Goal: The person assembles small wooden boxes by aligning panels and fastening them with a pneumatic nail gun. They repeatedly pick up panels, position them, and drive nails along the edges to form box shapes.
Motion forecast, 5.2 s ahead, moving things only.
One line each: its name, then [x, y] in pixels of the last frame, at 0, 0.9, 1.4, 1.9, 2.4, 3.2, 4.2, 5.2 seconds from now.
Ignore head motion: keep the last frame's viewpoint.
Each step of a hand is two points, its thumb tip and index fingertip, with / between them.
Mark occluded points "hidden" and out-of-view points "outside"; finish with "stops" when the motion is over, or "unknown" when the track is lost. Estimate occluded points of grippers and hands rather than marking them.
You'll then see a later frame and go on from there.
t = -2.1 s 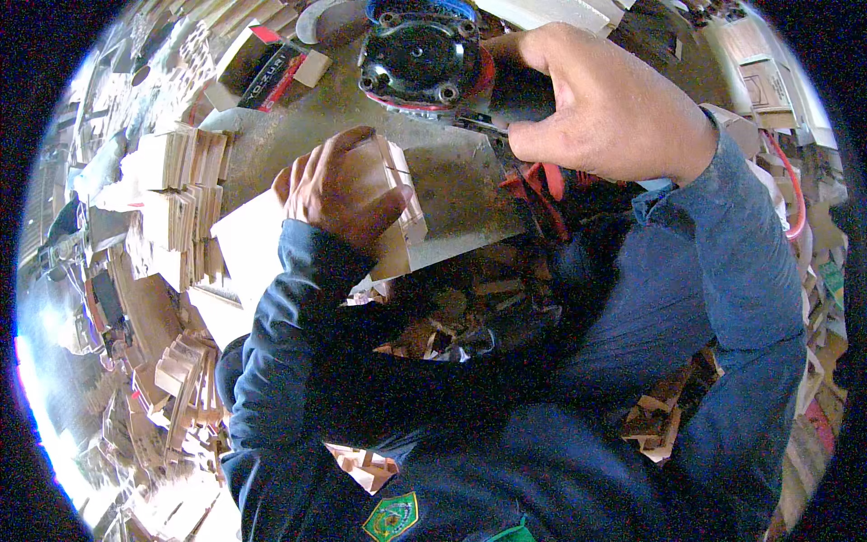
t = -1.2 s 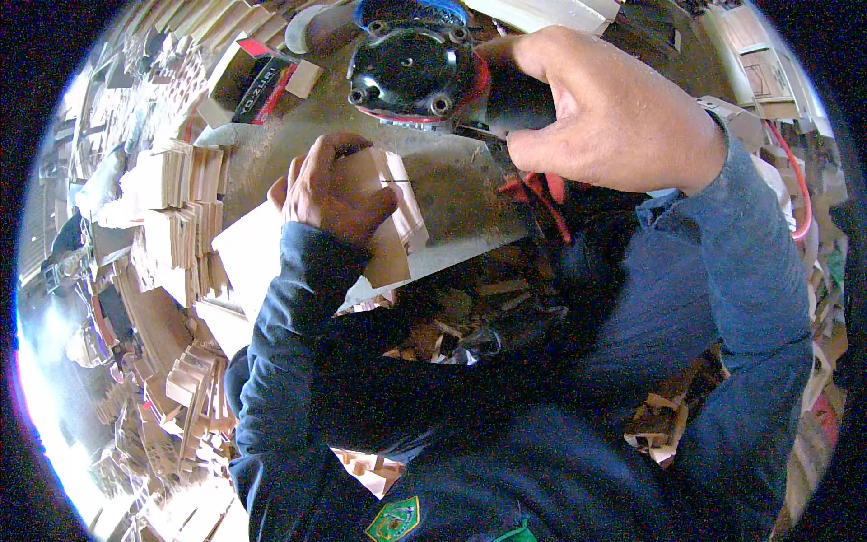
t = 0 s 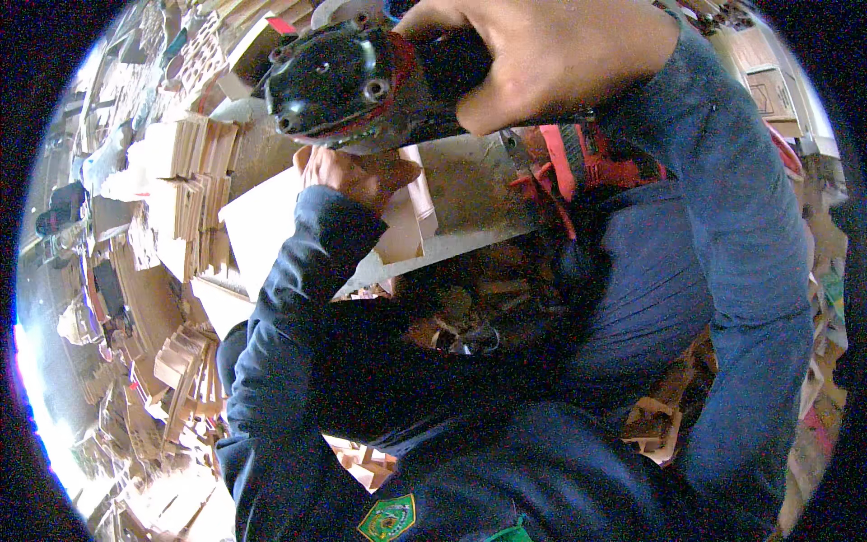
pneumatic nail gun: [379, 88] [378, 107] [407, 76] [430, 92] [395, 114] [420, 143] [400, 203] [525, 107]
assembled plywood box: [314, 224] [310, 220] [306, 215] [308, 214] [309, 215] [313, 221] hidden [339, 191]
left hand: [413, 175]/[391, 132] [415, 166]/[395, 123] [412, 160]/[385, 115] [419, 176]/[376, 110] [419, 181]/[388, 112] [427, 236]/[349, 122] unknown
right hand: [462, 129]/[434, 94] [441, 172]/[396, 127] [470, 142]/[443, 85] [490, 135]/[462, 96] [454, 146]/[422, 110] [466, 183]/[424, 133] [460, 270]/[433, 196] [538, 109]/[506, 73]

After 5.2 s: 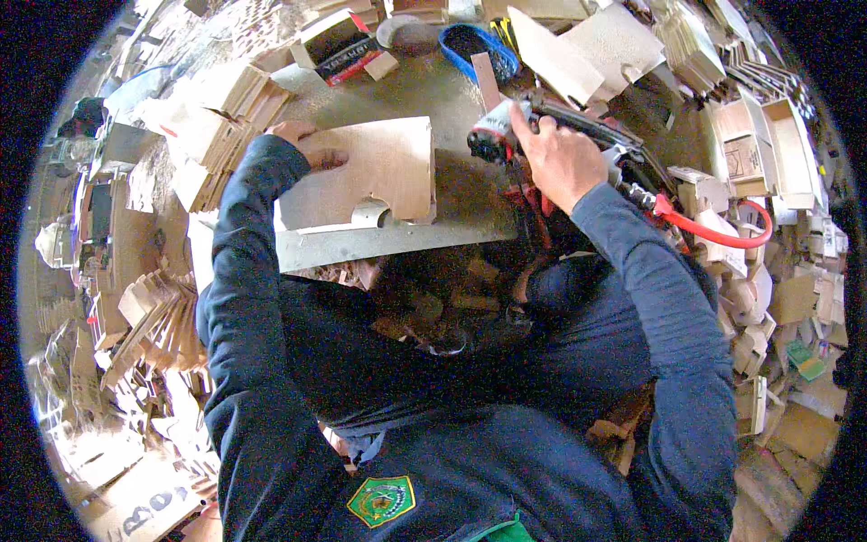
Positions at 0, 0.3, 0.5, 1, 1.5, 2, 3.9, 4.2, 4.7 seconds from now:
pneumatic nail gun: [528, 135] [533, 110] [538, 87] [455, 128] [456, 127] [500, 66] [530, 142] [530, 142] [612, 103]
assembled plywood box: [359, 172] [355, 154] [346, 162] [345, 163] [345, 162] [349, 161] [432, 192] [439, 192] [430, 184]
left hand: [340, 164]/[314, 141] [378, 195]/[343, 99] [392, 171]/[373, 99] [384, 162]/[389, 97] [388, 163]/[393, 97] [354, 173]/[295, 134] [463, 212]/[504, 210] [474, 214]/[510, 205] [468, 200]/[506, 199]
right hand: [538, 139]/[520, 107] [547, 129]/[537, 86] [553, 126]/[549, 90] [504, 162]/[455, 128] [501, 141]/[461, 97] [516, 92]/[506, 67] [541, 191]/[542, 153] [542, 187]/[543, 150] [618, 143]/[630, 108]

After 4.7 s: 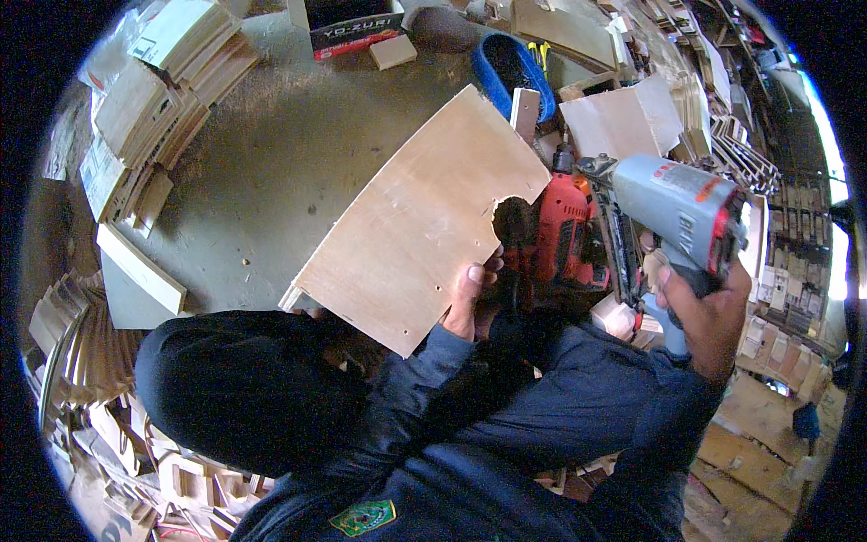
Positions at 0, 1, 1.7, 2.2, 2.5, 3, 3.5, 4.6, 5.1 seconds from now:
pneumatic nail gun: [667, 230] [599, 236] [585, 242] [574, 246] [569, 241] [632, 220] [631, 239] [507, 239] [505, 216]
assembled plywood box: [413, 217] [405, 206] [405, 209] [397, 208] [399, 211] [399, 204] [397, 192] [322, 303] [439, 290]
left hand: [473, 263]/[498, 253] [451, 247]/[485, 219] [444, 239]/[470, 239] [458, 229]/[512, 234] [475, 227]/[522, 241] [472, 231]/[514, 237] [445, 227]/[455, 210] [472, 338]/[468, 300] [365, 315]/[372, 280]
right hand: [662, 276]/[677, 238] [597, 280]/[602, 237] [589, 296]/[594, 239] [575, 298]/[594, 241] [572, 295]/[593, 236] [628, 274]/[646, 236] [627, 277]/[640, 243] [459, 239]/[454, 200] [444, 233]/[437, 209]

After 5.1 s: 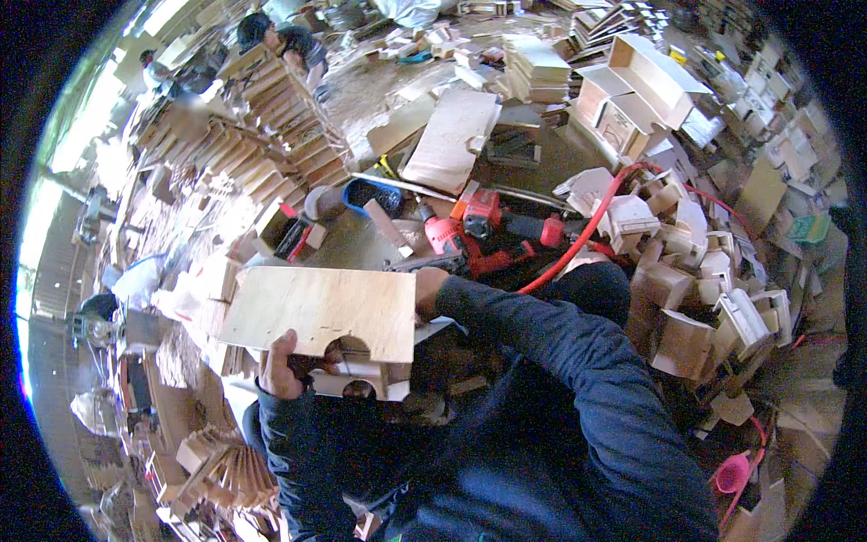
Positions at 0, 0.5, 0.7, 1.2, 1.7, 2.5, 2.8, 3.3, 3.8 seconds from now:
pneumatic nail gun: [431, 271] [415, 300] stops
assembled plywood box: [322, 322] [326, 240] [426, 139] [621, 61] [632, 71] stops
L-shaped wooden frame: hidden hidden hidden hidden hidden [175, 459] [175, 459] [175, 459] [194, 485]
left hand: [281, 334]/[304, 332] [279, 263]/[284, 261] [278, 250]/[313, 256] [342, 316]/[341, 318] [342, 323]/[337, 324] [256, 284]/[251, 285] [183, 168]/[163, 168] [227, 244]/[222, 243] [201, 499]/[201, 504]
right hand: [413, 307]/[403, 296] [374, 231]/[388, 244] [496, 123]/[496, 130] [654, 70]/[656, 74] [637, 94]/[646, 74] [599, 151]/[592, 114] [496, 229]/[482, 190] [506, 220]/[489, 196] [499, 204]/[493, 186]

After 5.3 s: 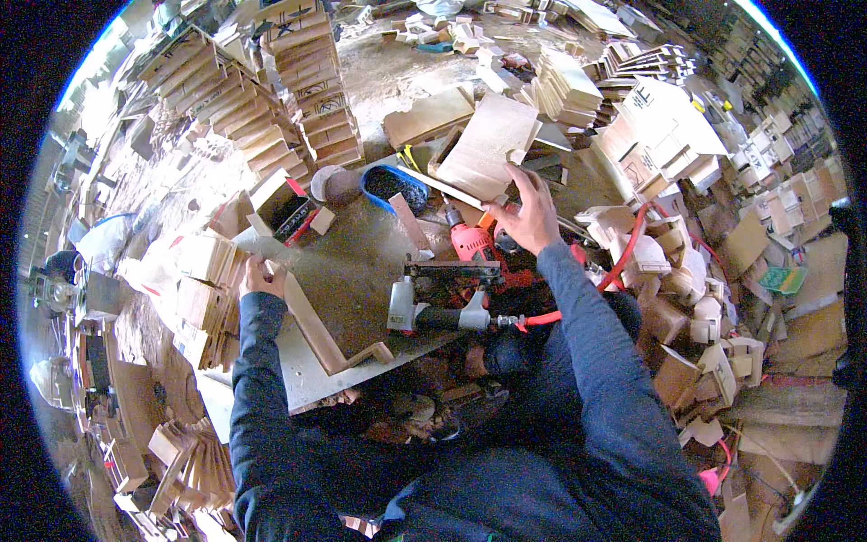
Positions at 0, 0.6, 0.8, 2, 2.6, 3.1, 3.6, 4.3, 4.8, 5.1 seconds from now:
pneumatic nail gun: [436, 305] [436, 305] [436, 305] [436, 305] [436, 305] [436, 305] [431, 292] [426, 255] [404, 262] [404, 261]
L-shaped wooden frame: [309, 322] [312, 314] [308, 335] [363, 337] [357, 329] [359, 329] [366, 326] [398, 278] stops
notched plywood panel: [444, 188] [372, 228] [322, 274] [318, 274] [307, 270] [310, 271] [312, 270] [329, 247] stops
left hand: [281, 268]/[266, 258] [328, 341]/[315, 330] [295, 359]/[289, 327] [349, 343]/[340, 323] [338, 335]/[331, 319] [339, 337]/[336, 324] [341, 335]/[337, 324] [383, 295]/[371, 283] stops
right hand: [496, 197]/[507, 171] [412, 236]/[390, 214] [350, 322]/[333, 297] [378, 323]/[384, 310] [368, 316]/[371, 304] [370, 324]/[373, 308] [451, 315]/[424, 279] [436, 276]/[453, 268] [416, 283]/[433, 278] [414, 282]/[435, 275]

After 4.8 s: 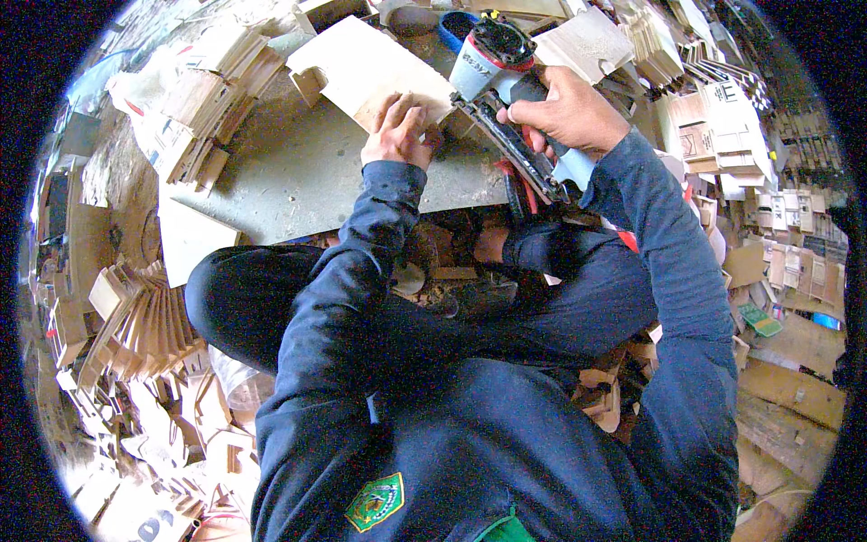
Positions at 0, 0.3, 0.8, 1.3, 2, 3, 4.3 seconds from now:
pneumatic nail gun: [507, 87] [506, 86] [509, 85] [494, 106] [486, 105] [585, 55] [665, 109]
L-shaped wooden frame: [451, 125] [452, 124] [455, 123] [311, 85] [313, 83] [406, 104] [376, 73]
notched plywood panel: [368, 73] [368, 73] [369, 73] [366, 67] [365, 67] [381, 66] [359, 104]
left hand: [429, 131]/[423, 111] [429, 130]/[424, 112] [431, 131]/[427, 110] [424, 134]/[423, 109] [428, 137]/[416, 106] [397, 97]/[388, 75] [555, 53]/[531, 25]
right hand: [508, 114]/[519, 121] [505, 114]/[521, 120] [510, 113]/[523, 118] [496, 131]/[512, 138] [486, 135]/[499, 136] [584, 72]/[592, 72] [657, 118]/[661, 126]

